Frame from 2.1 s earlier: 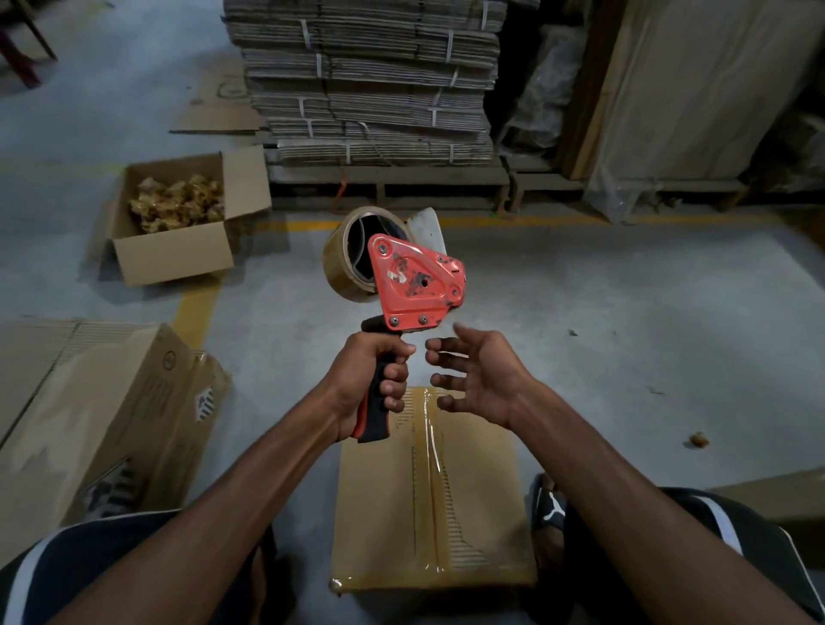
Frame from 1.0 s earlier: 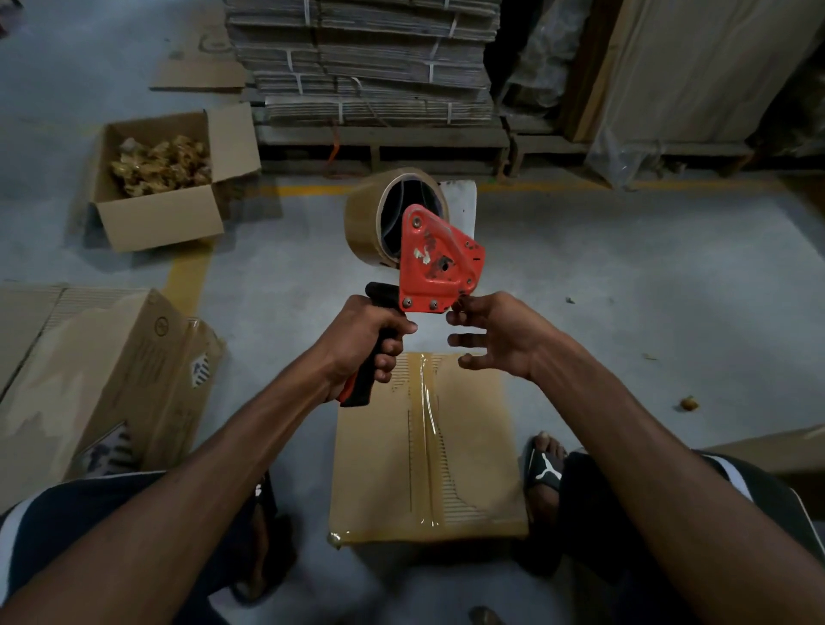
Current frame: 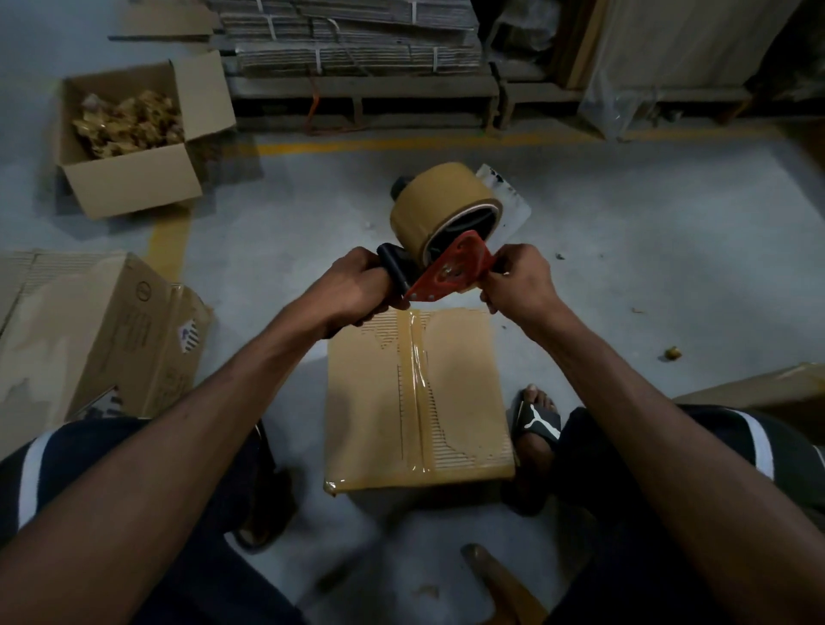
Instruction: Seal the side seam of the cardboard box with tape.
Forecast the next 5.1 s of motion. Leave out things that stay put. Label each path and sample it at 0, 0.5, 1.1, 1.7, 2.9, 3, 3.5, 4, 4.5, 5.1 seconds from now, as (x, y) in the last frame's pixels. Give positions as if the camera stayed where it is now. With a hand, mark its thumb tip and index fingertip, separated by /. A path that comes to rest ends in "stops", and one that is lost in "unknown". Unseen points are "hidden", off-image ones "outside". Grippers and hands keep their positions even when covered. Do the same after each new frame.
red tape dispenser with brown tape roll: (438, 247) (419, 249) (426, 279) (426, 286) (427, 288) (427, 288) (425, 288) (420, 287) (379, 287) (327, 299)
small taped cardboard box: (416, 402) (416, 402) (416, 402) (416, 402) (416, 402) (416, 402) (415, 402) (416, 400) (399, 397) (403, 374)
left hand: (400, 278)/(409, 294) (385, 288)/(385, 303) (397, 294)/(389, 296) (402, 293)/(391, 294) (399, 299)/(394, 290) (399, 298)/(394, 290) (399, 299)/(392, 289) (401, 321)/(391, 297) (372, 328)/(353, 309) (322, 337)/(316, 342)
right hand: (484, 276)/(484, 283) (542, 258)/(543, 280) (498, 300)/(502, 312) (489, 306)/(497, 313) (487, 303)/(485, 314) (492, 302)/(485, 316) (502, 316)/(509, 316) (484, 305)/(487, 316) (427, 293)/(443, 300) (376, 306)/(366, 295)

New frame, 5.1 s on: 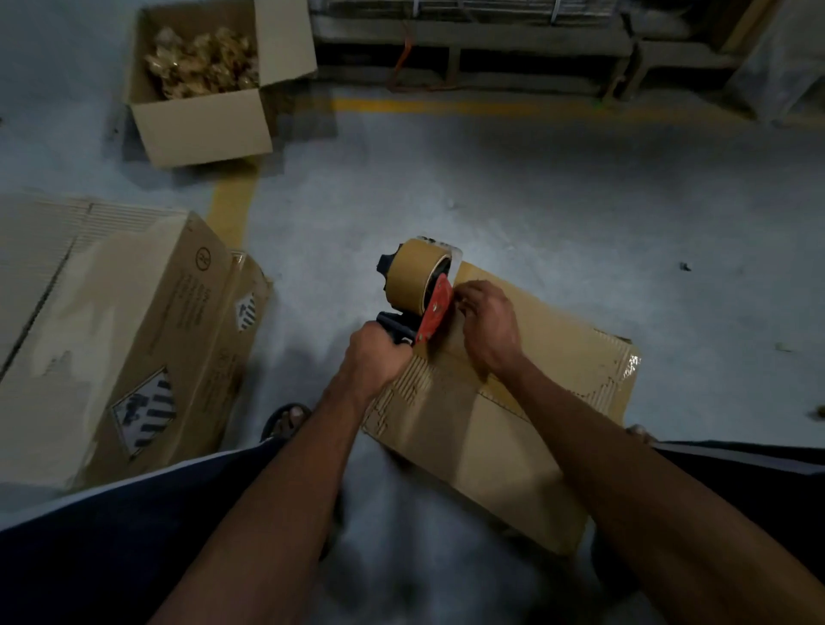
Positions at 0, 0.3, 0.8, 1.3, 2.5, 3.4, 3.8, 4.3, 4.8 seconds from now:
red tape dispenser with brown tape roll: (415, 296) (417, 293) (402, 325) (378, 368) (387, 380) (399, 416) (398, 429) (383, 461) (385, 475)
small taped cardboard box: (503, 406) (505, 406) (515, 404) (518, 405) (518, 393) (544, 388) (548, 391) (543, 390) (540, 392)
left hand: (403, 343)/(397, 349) (400, 345)/(397, 346) (390, 379)/(379, 380) (356, 425)/(348, 424) (387, 435)/(369, 436) (387, 484)/(389, 490) (385, 502)/(388, 509) (369, 525)/(357, 548) (373, 558)/(372, 560)
right hand: (472, 311)/(460, 295) (468, 331)/(456, 289) (457, 333)/(456, 287) (464, 335)/(455, 289) (432, 469)/(433, 361) (450, 457)/(442, 362) (453, 461)/(442, 364) (456, 471)/(438, 362) (445, 455)/(435, 368)

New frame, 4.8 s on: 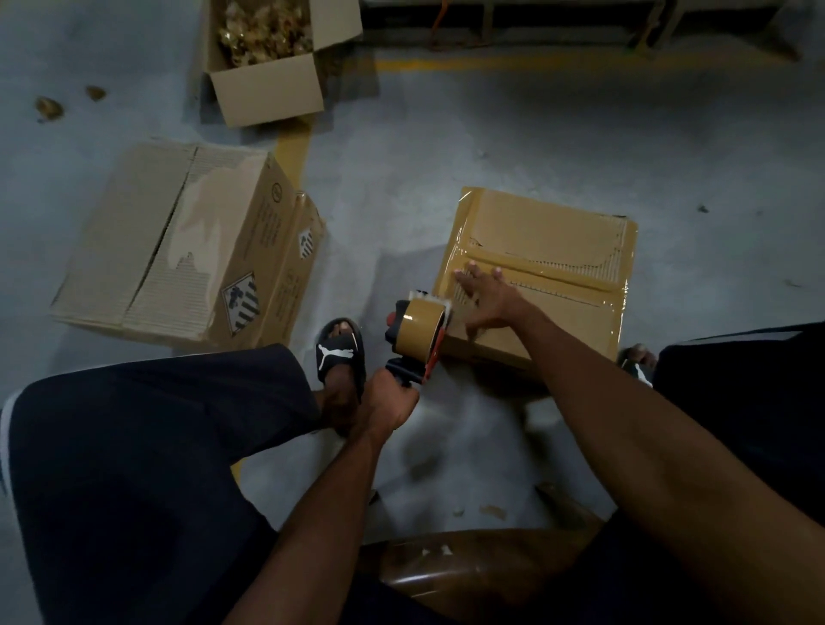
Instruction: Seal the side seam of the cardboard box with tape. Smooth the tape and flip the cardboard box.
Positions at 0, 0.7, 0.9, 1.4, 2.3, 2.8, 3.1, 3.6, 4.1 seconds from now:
red tape dispenser with brown tape roll: (418, 339) (431, 351) (432, 355) (433, 359) (427, 370) (392, 380) (389, 341) (395, 346) (384, 347)
left hand: (408, 395)/(407, 393) (402, 389)/(396, 379) (401, 390)/(397, 382) (403, 391)/(399, 382) (397, 403)/(392, 397) (394, 397)/(381, 394) (401, 368)/(396, 368) (409, 380)/(403, 374) (461, 368)/(458, 352)
right hand: (464, 335)/(459, 274) (423, 387)/(460, 330) (423, 387)/(464, 339) (425, 390)/(461, 344) (420, 403)/(462, 333) (456, 384)/(466, 334) (463, 382)/(468, 334) (461, 382)/(467, 333) (483, 384)/(494, 348)

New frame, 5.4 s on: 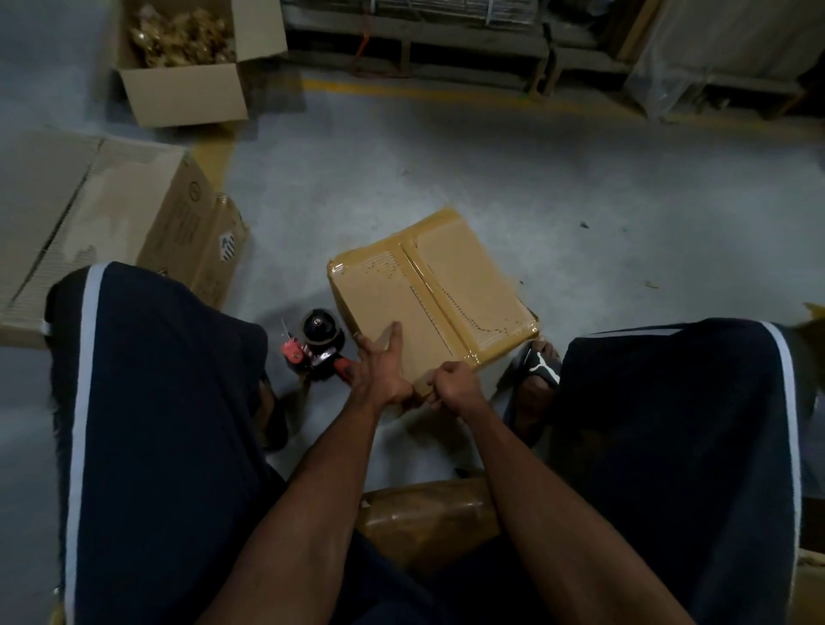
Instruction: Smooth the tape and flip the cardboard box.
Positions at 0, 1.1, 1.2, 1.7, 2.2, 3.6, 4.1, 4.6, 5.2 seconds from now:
small taped cardboard box: (429, 307) (429, 322) (428, 321) (430, 321) (430, 321) (429, 320) (431, 323) (430, 327) (431, 319)
left hand: (415, 397)/(395, 320) (382, 366)/(365, 331) (383, 354)/(363, 321) (372, 256)/(363, 239) (365, 233)/(366, 242) (368, 229)/(363, 242) (368, 229)/(363, 244) (368, 229)/(364, 243) (373, 225)/(365, 226)
right hand: (437, 379)/(430, 387) (451, 363)/(488, 335) (450, 360)/(483, 329) (403, 260)/(410, 241) (394, 250)/(401, 239) (477, 226)/(481, 251) (480, 232)/(475, 251) (477, 236)/(472, 253) (483, 222)/(480, 244)

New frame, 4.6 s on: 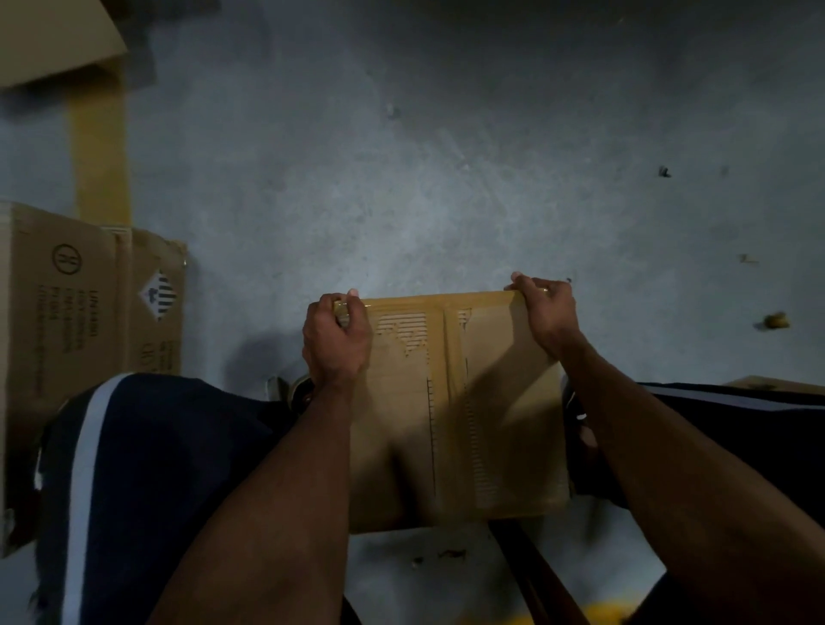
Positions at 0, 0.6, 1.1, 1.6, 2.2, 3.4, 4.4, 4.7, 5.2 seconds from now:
small taped cardboard box: (454, 412) (454, 411) (456, 410) (456, 409) (458, 408) (454, 405) (461, 505) (467, 571) (468, 555)
left hand: (349, 292)/(346, 303) (356, 291)/(344, 279) (360, 295)/(355, 306) (359, 294)/(355, 304) (361, 290)/(350, 300) (361, 292)/(343, 294) (406, 547)/(361, 490) (399, 569)/(328, 494) (392, 559)/(345, 492)
right hand: (517, 272)/(508, 290) (528, 262)/(520, 278) (519, 265)/(515, 296) (518, 265)/(518, 287) (531, 257)/(521, 286) (529, 263)/(520, 278) (527, 544)/(578, 467) (546, 559)/(596, 492) (562, 534)/(604, 492)

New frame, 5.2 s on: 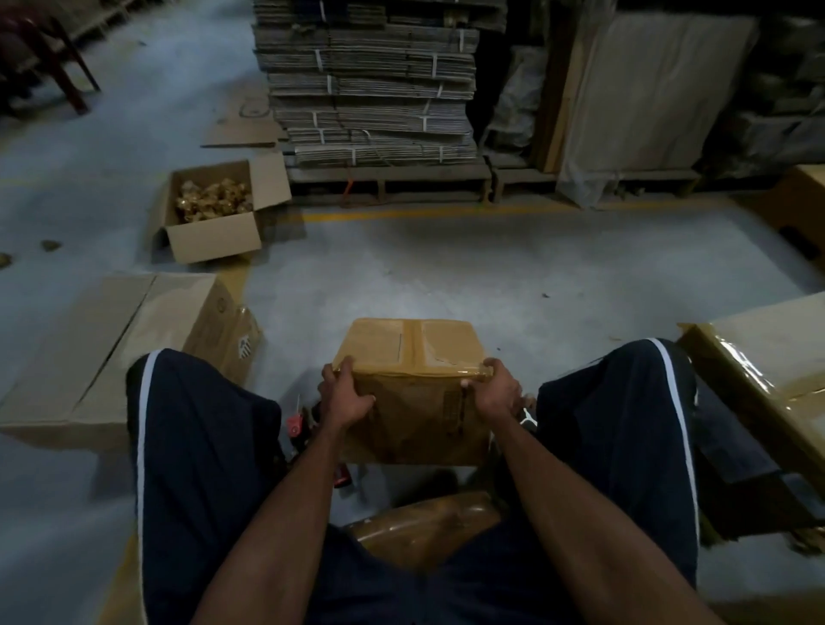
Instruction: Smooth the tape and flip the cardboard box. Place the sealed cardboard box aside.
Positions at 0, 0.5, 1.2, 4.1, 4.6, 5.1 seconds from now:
small taped cardboard box: (412, 387) (414, 384) (462, 359) (508, 354) stops
cardboard box with torn top and hazard label: (116, 345) (116, 345) (116, 345) (116, 345) (150, 353) (180, 352)
left hand: (373, 400)/(351, 360) (383, 389)/(359, 354) (401, 379)/(413, 340) (226, 327)/(227, 322) (149, 368)/(146, 369) (115, 391)/(114, 381)
right hand: (463, 381)/(484, 363) (446, 391)/(480, 355) (498, 398)/(519, 377) (244, 325)/(250, 322) unknown

